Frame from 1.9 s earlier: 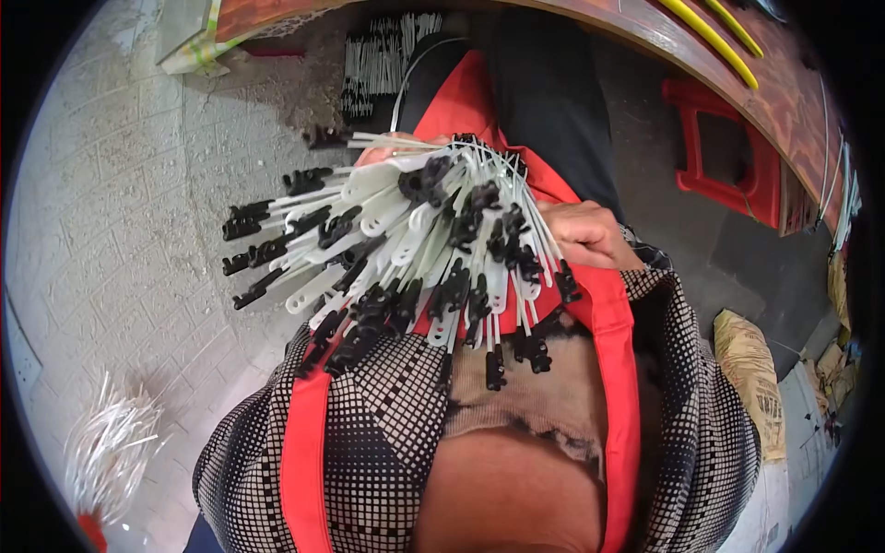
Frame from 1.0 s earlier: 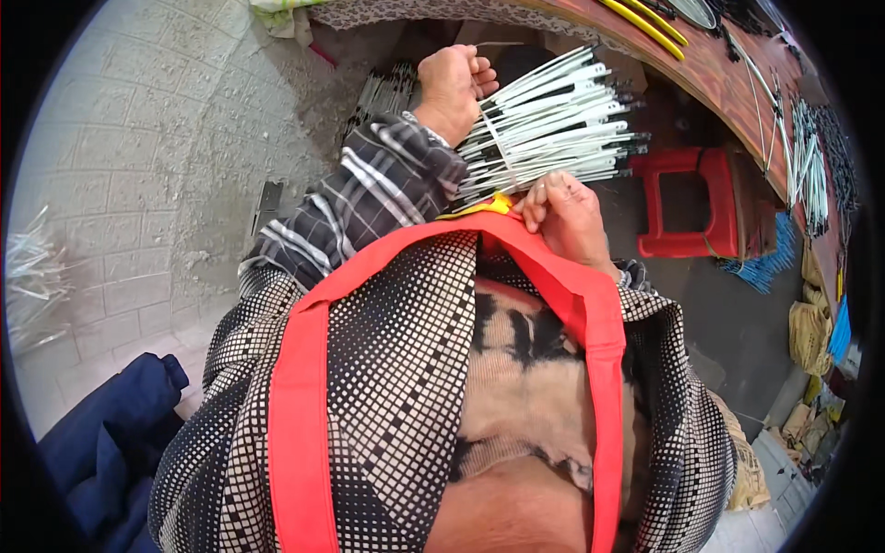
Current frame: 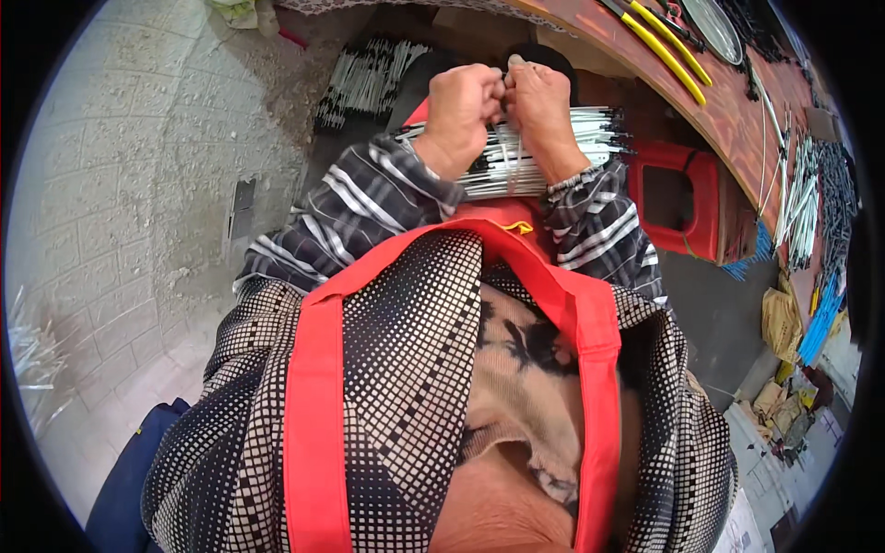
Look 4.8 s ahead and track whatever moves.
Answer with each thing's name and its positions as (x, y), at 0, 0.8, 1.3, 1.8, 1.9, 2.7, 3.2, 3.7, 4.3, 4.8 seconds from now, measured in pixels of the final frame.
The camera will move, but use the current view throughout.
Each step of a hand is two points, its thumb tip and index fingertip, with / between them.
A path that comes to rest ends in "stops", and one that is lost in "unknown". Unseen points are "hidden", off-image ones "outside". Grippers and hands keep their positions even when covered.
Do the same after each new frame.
bundle of white ribs with black tips: (512, 155) (504, 158) (457, 146) (512, 149) (512, 149) (521, 161) (521, 155) (511, 165) stops
white plastic tying strip: (507, 138) (500, 115) (497, 80) (522, 118) (522, 118) (506, 93) (525, 83) (499, 85) (522, 86) (507, 99)
left hand: (491, 69)/(490, 83) (478, 74)/(473, 95) (532, 111)/(525, 131) (509, 87)/(513, 114) (511, 86)/(518, 112) (535, 113)/(525, 142) (534, 116)/(526, 130) (539, 139)/(539, 103) (524, 100)/(527, 132) (518, 90)/(519, 121)
right hand: (512, 53)/(505, 77) (493, 25)/(494, 52) (495, 57)/(500, 65) (499, 7)/(510, 47) (497, 6)/(512, 47) (489, 23)/(507, 46) (541, 15)/(536, 51) (507, 23)/(492, 58) (523, 27)/(534, 47) (532, 110)/(537, 109)

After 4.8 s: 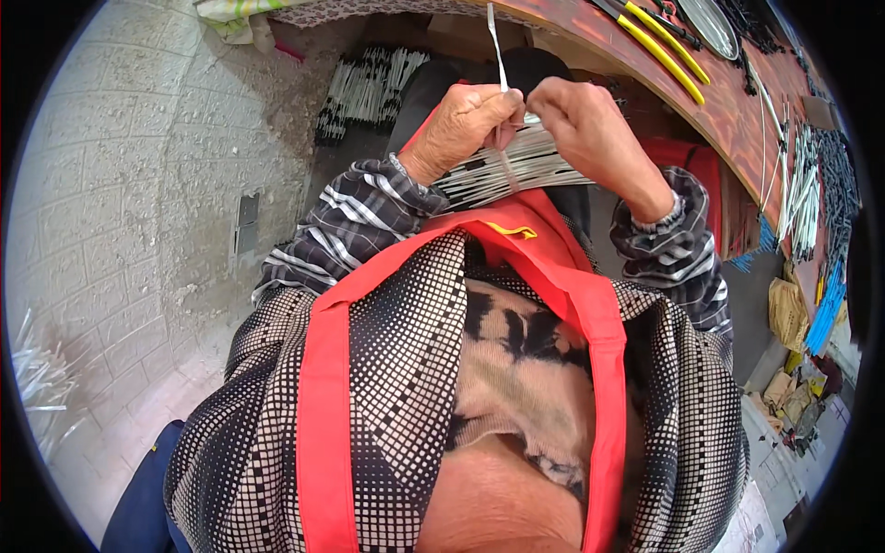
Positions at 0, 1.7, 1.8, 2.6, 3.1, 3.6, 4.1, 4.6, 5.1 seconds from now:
bundle of white ribs with black tips: (509, 166) (499, 160) (500, 160) (514, 165) (526, 158) (535, 142) (419, 171) (444, 147) (462, 138)
white plastic tying strip: (506, 104) (502, 128) (502, 128) (502, 159) (493, 154) (510, 141) (444, 139) (468, 120) (480, 106)
left hand: (517, 95)/(519, 125) (484, 67)/(500, 93) (485, 67)/(500, 93) (485, 90)/(478, 108) (485, 110)/(471, 128) (468, 61)/(475, 84) (372, 64)/(365, 96) (425, 57)/(419, 76) (437, 59)/(431, 76)
right hand: (532, 114)/(537, 112) (517, 126)/(528, 129) (521, 128)/(531, 130) (488, 128)/(493, 138) (504, 199)/(513, 203) (539, 175)/(542, 191) (488, 86)/(507, 116) (504, 82)/(517, 105) (506, 90)/(519, 114)

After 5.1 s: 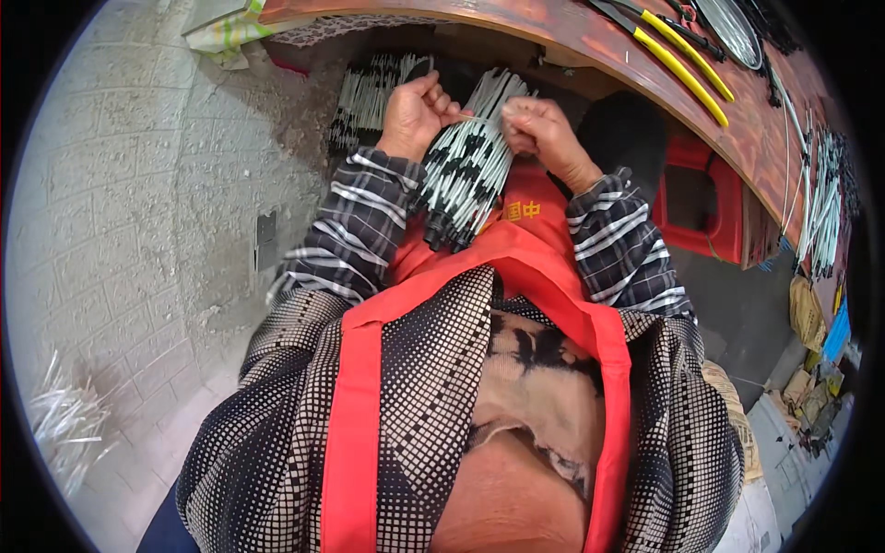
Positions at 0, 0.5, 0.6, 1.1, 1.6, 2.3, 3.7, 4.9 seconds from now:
left hand: (439, 75)/(435, 94) (445, 71)/(441, 92) (452, 71)/(444, 92) (455, 75)/(441, 97) (465, 79)/(480, 83) (493, 105)/(498, 108) (490, 109)/(492, 111) (485, 111)/(483, 111)
right hand: (512, 108)/(526, 132) (511, 113)/(528, 133) (521, 102)/(538, 122) (515, 124)/(530, 147) (488, 91)/(488, 96) (500, 89)/(503, 95) (504, 119)/(506, 125) (501, 105)/(497, 113)

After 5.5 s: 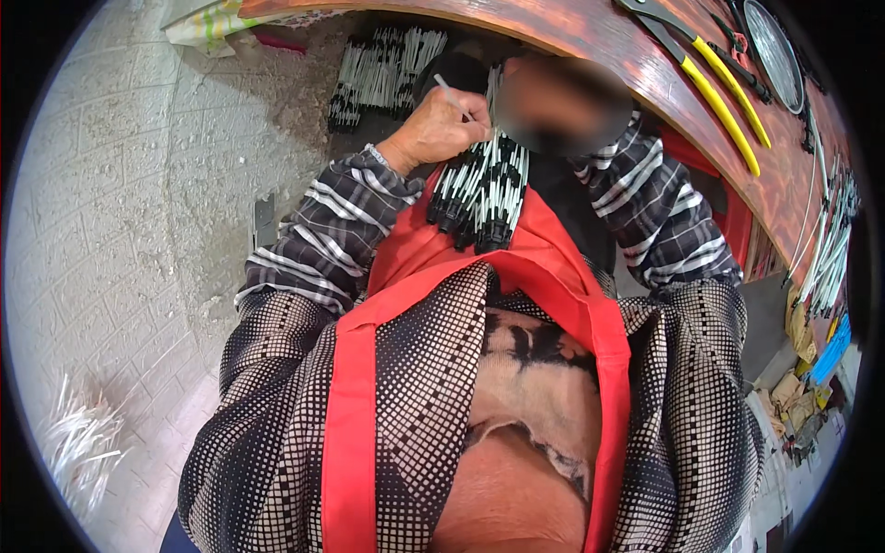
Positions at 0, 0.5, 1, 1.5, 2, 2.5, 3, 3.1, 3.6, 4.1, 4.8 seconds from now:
bundle of white ribs with black tips: (484, 169) (487, 163) (492, 165) (482, 189) (301, 317) hidden hidden hidden hidden hidden (289, 218)
white plastic tying strip: (491, 130) (487, 123) (494, 137) (469, 136) (312, 237) (323, 55) hidden hidden hidden (323, 83) (308, 217)
left hand: (485, 134)/(480, 132) (465, 134)/(465, 137) (467, 145)/(468, 150) (355, 147)/(368, 132) (223, 244)/(251, 157) unknown
right hand: (520, 91)/(522, 90) (520, 103)/(538, 92) (494, 145)/(521, 115) (530, 176)/(515, 112) (397, 280)/(348, 156) unknown

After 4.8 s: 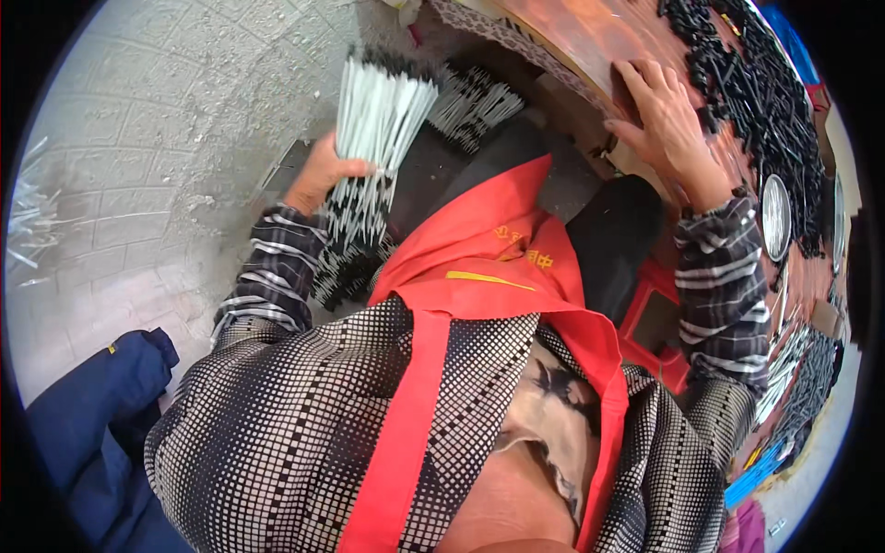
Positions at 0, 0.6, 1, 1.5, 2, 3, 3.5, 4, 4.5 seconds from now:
bundle of white ribs with black tips: (371, 159) (451, 131) (453, 63) (447, 99) stops
left hand: (373, 166)/(371, 124) (445, 151)/(438, 122) (440, 96)/(422, 63) (440, 157)/(440, 152) (416, 215)/(417, 209) (368, 224)/(365, 223) (361, 214)/(359, 211) (368, 209)/(371, 201) (369, 212)/(371, 210)
right hand: (622, 116)/(619, 62) (630, 134)/(628, 73) (633, 142)/(636, 83) (635, 140)/(637, 82) (628, 118)/(631, 65) (620, 116)/(635, 69) stops

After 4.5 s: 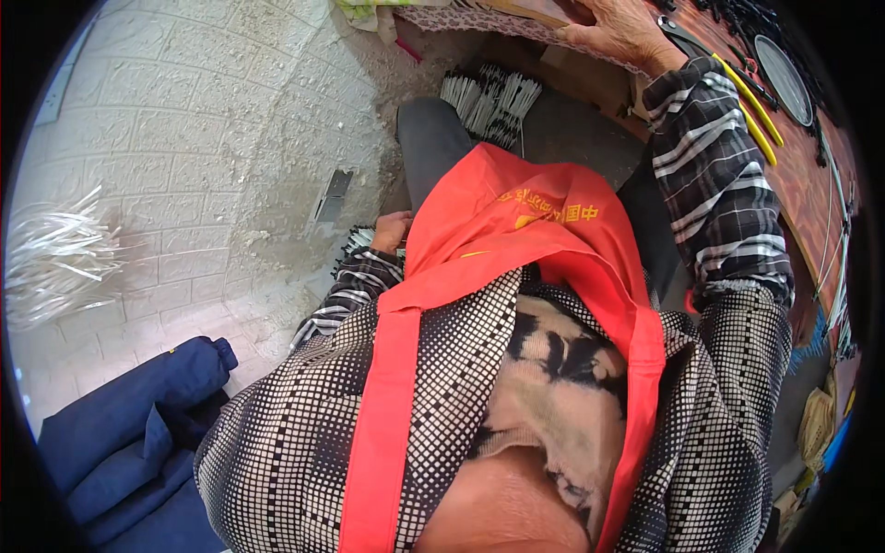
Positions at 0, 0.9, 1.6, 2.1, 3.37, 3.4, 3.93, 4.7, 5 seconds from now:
left hand: (414, 218)/(417, 218) (411, 220)/(414, 223) (408, 221)/(411, 213) (413, 206)/(415, 195) outside outside outside outside outside

